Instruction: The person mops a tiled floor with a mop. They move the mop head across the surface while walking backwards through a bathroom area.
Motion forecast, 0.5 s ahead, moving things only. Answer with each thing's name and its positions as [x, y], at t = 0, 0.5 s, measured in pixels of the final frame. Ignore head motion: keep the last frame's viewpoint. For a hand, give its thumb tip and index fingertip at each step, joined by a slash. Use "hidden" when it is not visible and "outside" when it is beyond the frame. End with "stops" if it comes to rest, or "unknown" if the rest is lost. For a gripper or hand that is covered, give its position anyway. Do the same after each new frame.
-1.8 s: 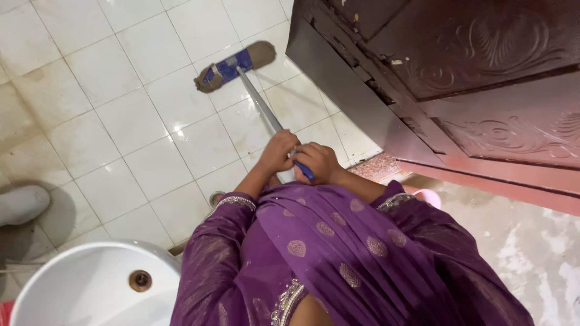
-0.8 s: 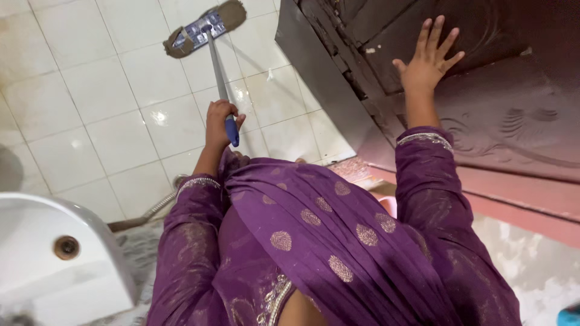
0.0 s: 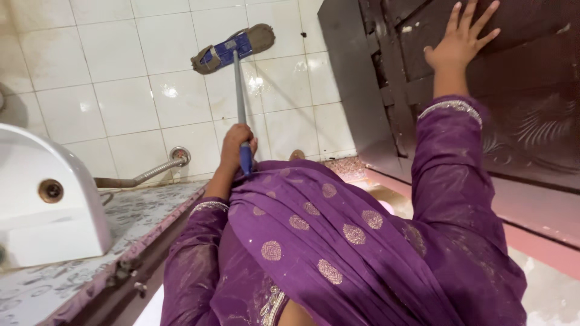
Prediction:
flat mop with grey pole and blue grip: [239, 89] [226, 84]
brown carved door: [471, 100] [447, 88]
left hand: [255, 139]/[250, 140] [243, 141]/[237, 141]
right hand: [427, 48]/[458, 2] [477, 57]/[491, 5]

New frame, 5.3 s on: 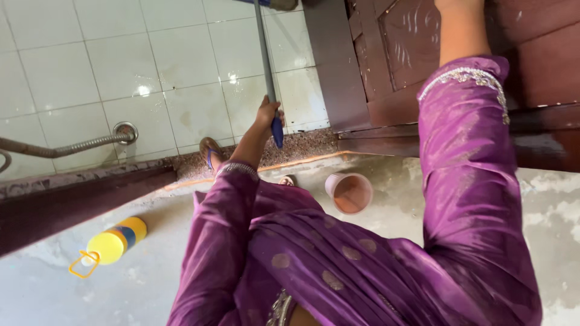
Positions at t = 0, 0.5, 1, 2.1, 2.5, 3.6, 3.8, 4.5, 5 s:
flat mop with grey pole and blue grip: [266, 59] [291, 142] [276, 79] [237, 135] [249, 137] [252, 173] [242, 129] [266, 230] [283, 291]
left hand: [278, 105]/[268, 97] [304, 179]/[299, 169] [287, 111]/[284, 109] [251, 177]/[250, 170] [251, 175]/[249, 164] [273, 210]/[271, 206] [251, 176]/[254, 174] [277, 240]/[279, 234] [297, 307]/[300, 305]

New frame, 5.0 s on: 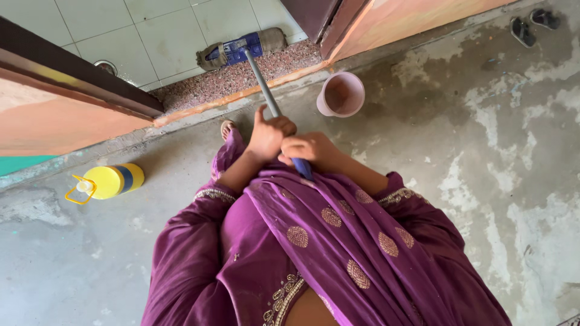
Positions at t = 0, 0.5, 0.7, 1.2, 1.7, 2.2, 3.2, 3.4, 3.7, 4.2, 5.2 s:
flat mop with grey pole and blue grip: [266, 91] [240, 31] [227, 1] outside [251, 41] [185, 2] [186, 17] [192, 26] [153, 8] outside [242, 77]
left hand: [289, 133]/[291, 131] [269, 95]/[273, 91] [252, 64]/[255, 64] [248, 59]/[252, 59] [285, 82]/[288, 84] [231, 52]/[233, 55] [235, 56]/[237, 53] [249, 62]/[248, 56] [224, 60]/[221, 40] [146, 42]/[141, 22] [281, 138]/[284, 128]
right hand: [281, 159]/[290, 155] [250, 98]/[259, 95] [233, 70]/[240, 66] [244, 82]/[246, 73] [292, 101]/[297, 86] [218, 62]/[223, 49] [241, 61]/[243, 53] [255, 72]/[259, 61] [220, 67]/[221, 56] [149, 45]/[141, 39] [272, 159]/[278, 153]

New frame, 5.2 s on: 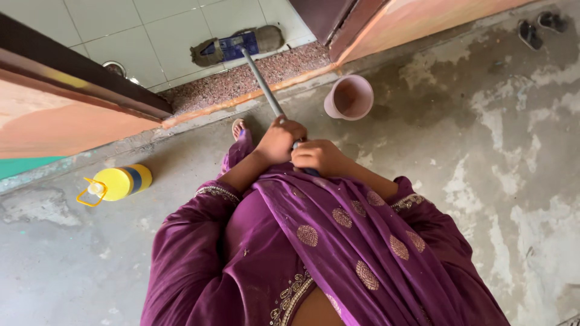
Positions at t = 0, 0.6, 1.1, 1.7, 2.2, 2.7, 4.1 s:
flat mop with grey pole and blue grip: [265, 88] [248, 12] [244, 0] [289, 76] [284, 47] outside [243, 8]
left hand: [300, 147]/[303, 137] [275, 81]/[276, 82] [263, 78]/[266, 74] [306, 133]/[307, 129] [309, 115]/[303, 114] [264, 74]/[260, 69] [288, 71]/[283, 66]
right hand: [295, 169]/[300, 164] [263, 99]/[267, 95] [266, 99]/[263, 92] [309, 159]/[312, 156] [299, 136]/[301, 136] [252, 88]/[253, 84] [278, 83]/[291, 76]

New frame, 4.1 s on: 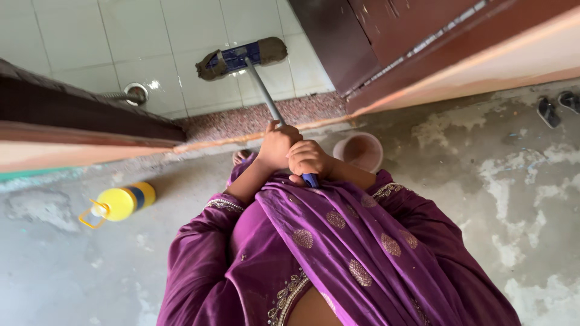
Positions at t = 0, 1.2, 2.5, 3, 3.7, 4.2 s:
flat mop with grey pole and blue grip: [266, 96] [251, 109] [167, 29] [219, 97] [155, 54] [141, 38]
left hand: [301, 151]/[297, 145] [274, 146]/[274, 145] [205, 105]/[208, 91] [263, 147]/[259, 131] [222, 115]/[218, 97] [190, 106]/[189, 84]
right hand: [288, 178]/[302, 172] [282, 191]/[285, 181] [212, 121]/[200, 111] [265, 166]/[261, 158] [197, 130]/[197, 118] [196, 112]/[184, 110]

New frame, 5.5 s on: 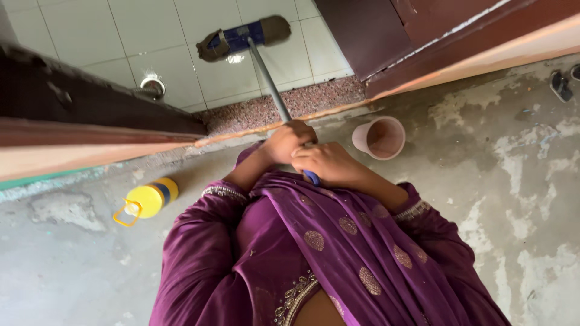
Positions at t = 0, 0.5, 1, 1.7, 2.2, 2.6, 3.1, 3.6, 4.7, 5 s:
flat mop with grey pole and blue grip: [271, 85] [248, 24] [287, 114] [318, 172] [299, 72] [294, 55] [331, 113] [324, 120] [258, 38] [291, 105]
left hand: [311, 151]/[315, 141] [264, 111]/[276, 92] [305, 174]/[311, 164] [344, 226]/[336, 219] [312, 132]/[311, 131] [301, 127]/[301, 123] [338, 152]/[333, 149] [353, 169]/[348, 161] [281, 105]/[280, 95] [317, 148]/[310, 138]
right hand: [304, 169]/[303, 168] [270, 122]/[263, 117] [311, 203]/[306, 199] [345, 267]/[337, 262] [315, 159]/[309, 155] [304, 149]/[299, 143] [346, 197]/[350, 188] [351, 195]/[362, 189] [276, 138]/[279, 124] [317, 191]/[319, 181]

